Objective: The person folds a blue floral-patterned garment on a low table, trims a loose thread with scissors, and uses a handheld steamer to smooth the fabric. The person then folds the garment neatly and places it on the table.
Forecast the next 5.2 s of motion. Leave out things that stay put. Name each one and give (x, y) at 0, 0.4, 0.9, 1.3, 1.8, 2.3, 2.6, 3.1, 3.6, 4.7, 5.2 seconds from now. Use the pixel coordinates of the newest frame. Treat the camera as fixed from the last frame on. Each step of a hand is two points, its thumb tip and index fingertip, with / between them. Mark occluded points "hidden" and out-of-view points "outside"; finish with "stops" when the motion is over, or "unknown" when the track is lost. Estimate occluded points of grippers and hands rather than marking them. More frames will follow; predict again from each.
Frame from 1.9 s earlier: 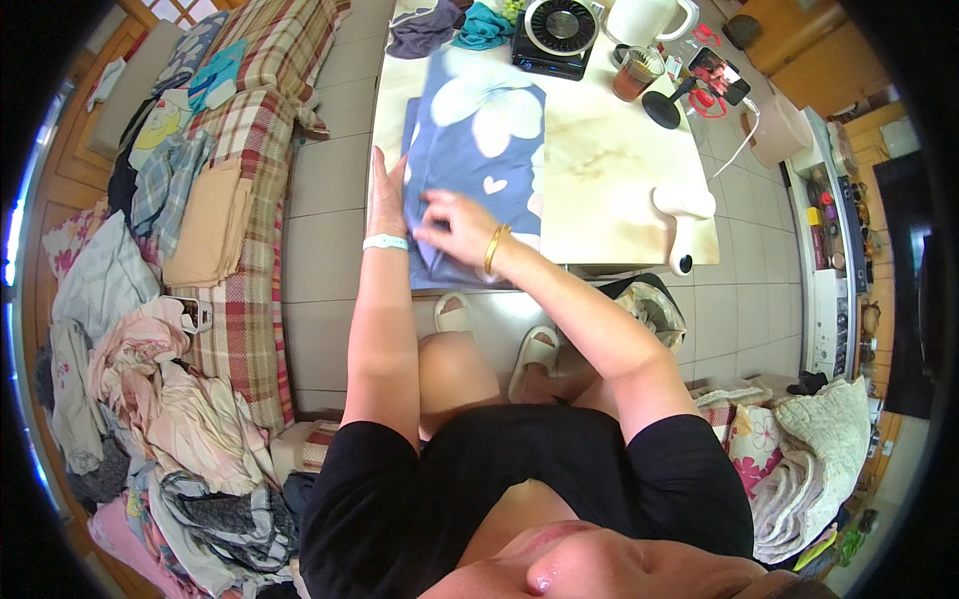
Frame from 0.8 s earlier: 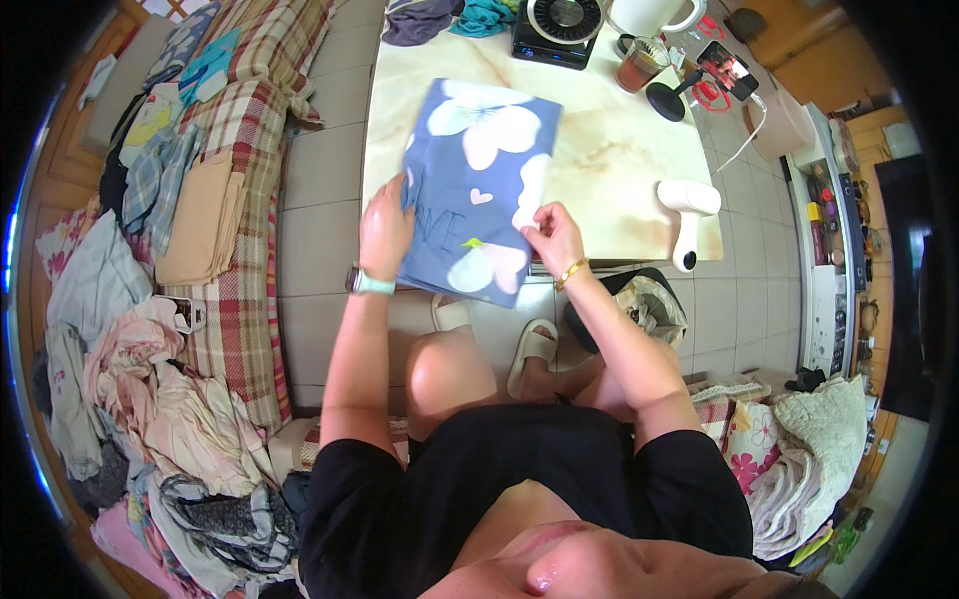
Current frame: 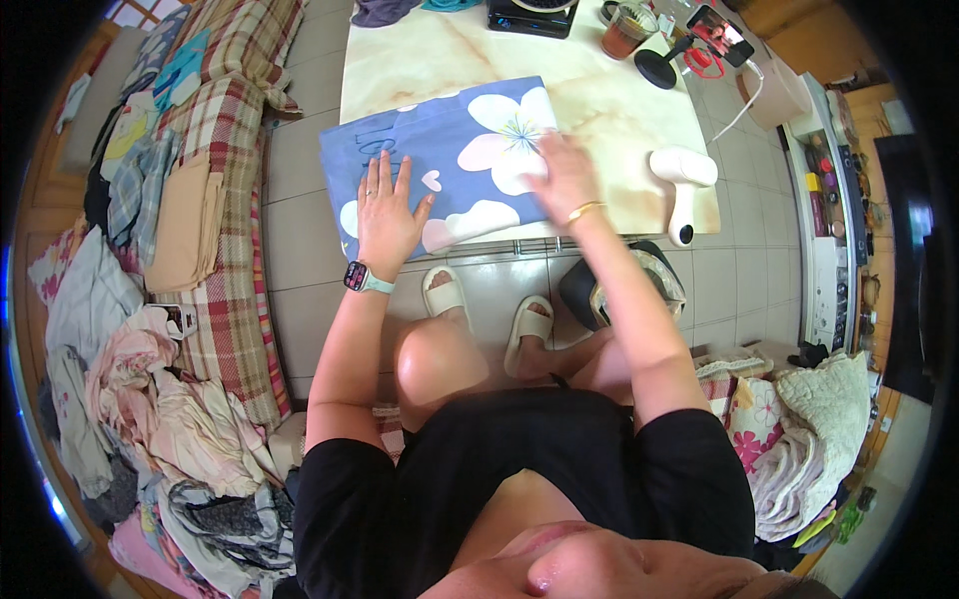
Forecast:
small blue floral cloth with LOVE lettering: (447, 165) (448, 169) (448, 169) (448, 169) (448, 169) (448, 169) (448, 169) (445, 168) (473, 195) (490, 160) (490, 160)
right hand: (532, 178)/(543, 146) (526, 172)/(523, 163) (542, 150)/(545, 152) (639, 238)/(646, 244) (464, 194)/(464, 167) (469, 144)/(465, 116) (515, 129)/(523, 98) (557, 147)/(565, 141) (595, 166)/(603, 158) (586, 160)/(577, 140) (636, 217)/(631, 215)

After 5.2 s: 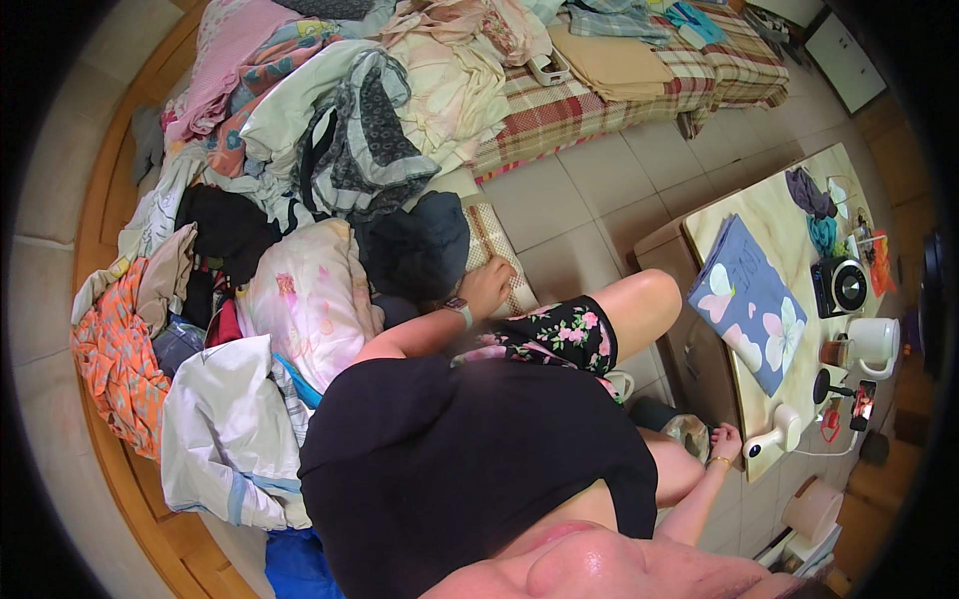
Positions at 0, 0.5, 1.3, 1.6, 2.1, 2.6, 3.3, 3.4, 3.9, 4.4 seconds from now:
left hand: (507, 282)/(511, 276) (505, 282)/(509, 276) (505, 282)/(509, 276) (505, 282)/(510, 275) (508, 284)/(512, 276) (510, 280)/(512, 274) (506, 282)/(509, 272) (504, 280)/(508, 272) (496, 279)/(502, 270) (542, 234)/(546, 231)
right hand: (723, 427)/(722, 423) (705, 427)/(701, 425) (705, 427)/(703, 428) (706, 428)/(702, 428) (690, 433)/(686, 437) (689, 434)/(687, 437) (691, 428)/(687, 435) (688, 429)/(684, 435) (686, 427)/(681, 435) (710, 416)/(707, 416)

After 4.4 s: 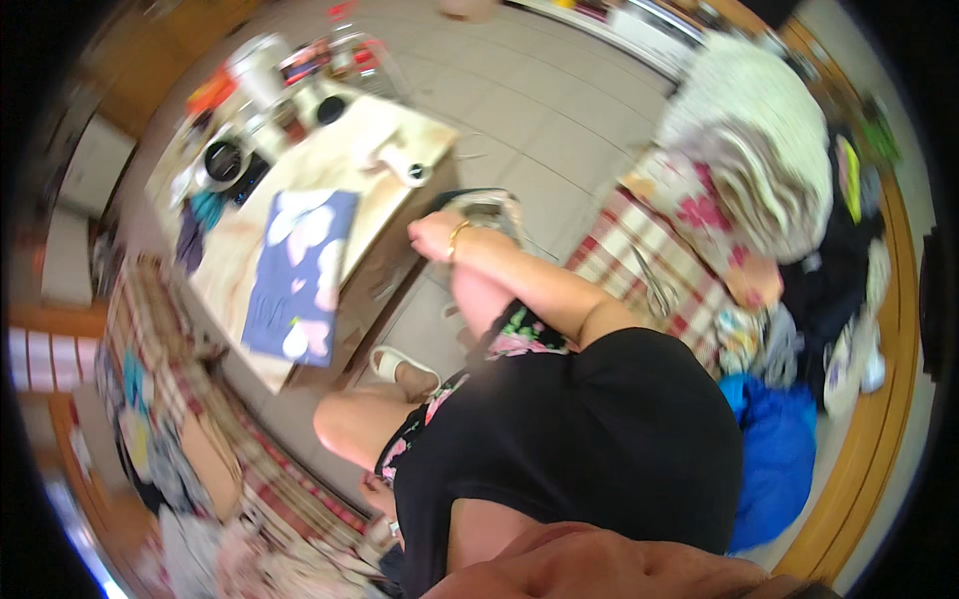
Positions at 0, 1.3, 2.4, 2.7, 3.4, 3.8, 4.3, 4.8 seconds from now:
left hand: (367, 473)/(363, 468) (321, 387)/(321, 383) (431, 464)/(422, 456) (448, 473)/(432, 466) (425, 468)/(411, 469) (519, 478)/(506, 485) (590, 521)/(583, 523) outside
right hand: (421, 244)/(425, 242) (446, 265)/(451, 267) (468, 261)/(464, 254) (408, 317)/(407, 316) (377, 333)/(375, 331) (361, 325)/(361, 322) (355, 330)/(355, 327) (352, 322)/(354, 318)

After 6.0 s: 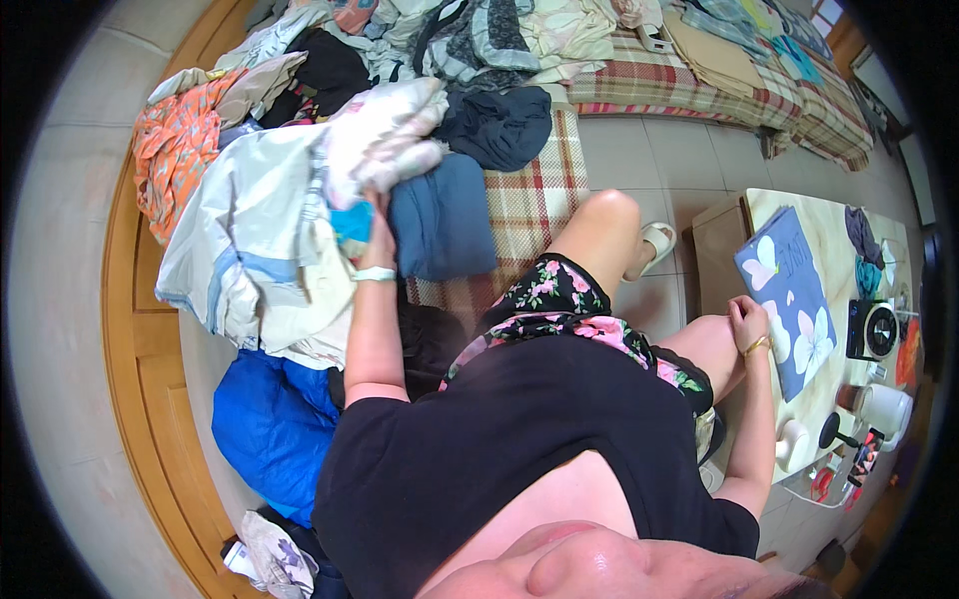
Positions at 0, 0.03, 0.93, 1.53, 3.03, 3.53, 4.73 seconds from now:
large blue floral sheet: (444, 217) (444, 217) (444, 217) (444, 217) (444, 217) (444, 217) (616, 228)
white and pink floral quilt: (385, 138) (384, 128) (404, 145) (361, 173) (368, 172) (362, 178) (439, 140)
left hand: (373, 187)/(379, 182) (360, 176)/(368, 172) (446, 61)/(434, 49) (375, 166)/(371, 171) (417, 143)/(410, 133) (405, 152)/(398, 146) (524, 246)/(528, 229)
right hand: (733, 302)/(732, 304) (734, 304)/(733, 306) (737, 310)/(736, 311) (727, 301)/(727, 303) (730, 310)/(729, 310) (734, 312)/(732, 313) (701, 265)/(660, 251)

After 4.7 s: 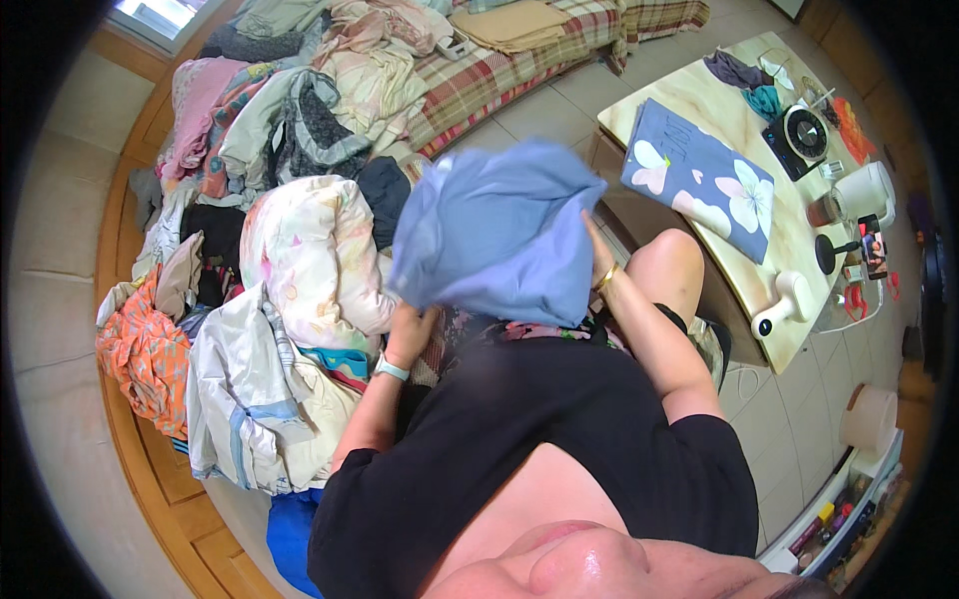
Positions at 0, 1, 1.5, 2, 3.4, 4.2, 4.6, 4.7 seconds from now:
large blue floral sheet: (498, 232) (482, 247) (482, 245) (497, 243) (478, 249) (509, 246) (518, 239) (537, 227)
left hand: (429, 297)/(425, 282) (408, 297)/(414, 297) (420, 303)/(418, 298) (466, 245)/(441, 199) (421, 270)/(407, 265) (516, 286)/(502, 250) (478, 299)/(478, 283) (433, 280)/(440, 272)
right hand: (588, 210)/(550, 223) (560, 154)/(575, 116) (488, 297)/(473, 288) (535, 237)/(540, 239) (505, 307)/(499, 264) (545, 246)/(540, 250) (573, 220)/(564, 227) (635, 197)/(621, 209)

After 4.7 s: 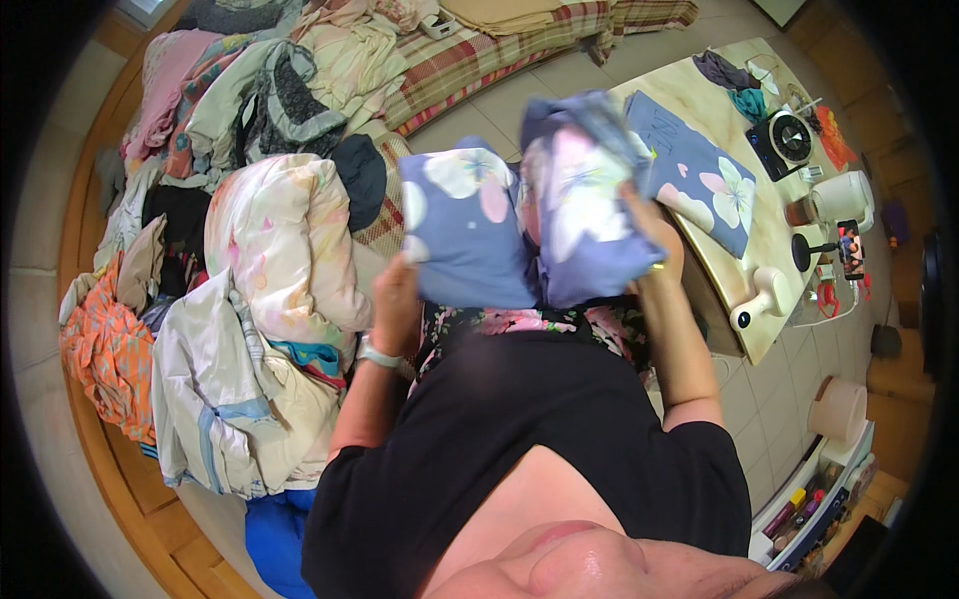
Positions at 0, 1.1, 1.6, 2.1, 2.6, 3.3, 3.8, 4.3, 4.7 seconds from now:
large blue floral sheet: (527, 213) (543, 268) (542, 245) (542, 256) (551, 253) (540, 318) (555, 323) (576, 315) (570, 297)
left hand: (412, 267)/(419, 258) (417, 204)/(409, 202) (370, 185)/(364, 174) (383, 240)/(379, 227) (357, 294)/(348, 287) (353, 353)/(373, 354) (489, 339)/(517, 300) (483, 241)/(499, 218) (419, 179)/(410, 180)
right hand: (626, 187)/(609, 198) (641, 201)/(640, 192) (722, 191)/(720, 192) (619, 209)/(621, 172) (669, 267)/(665, 254) (672, 264)/(670, 238) (693, 262)/(695, 249) (692, 383)/(683, 370) (707, 191)/(705, 183)

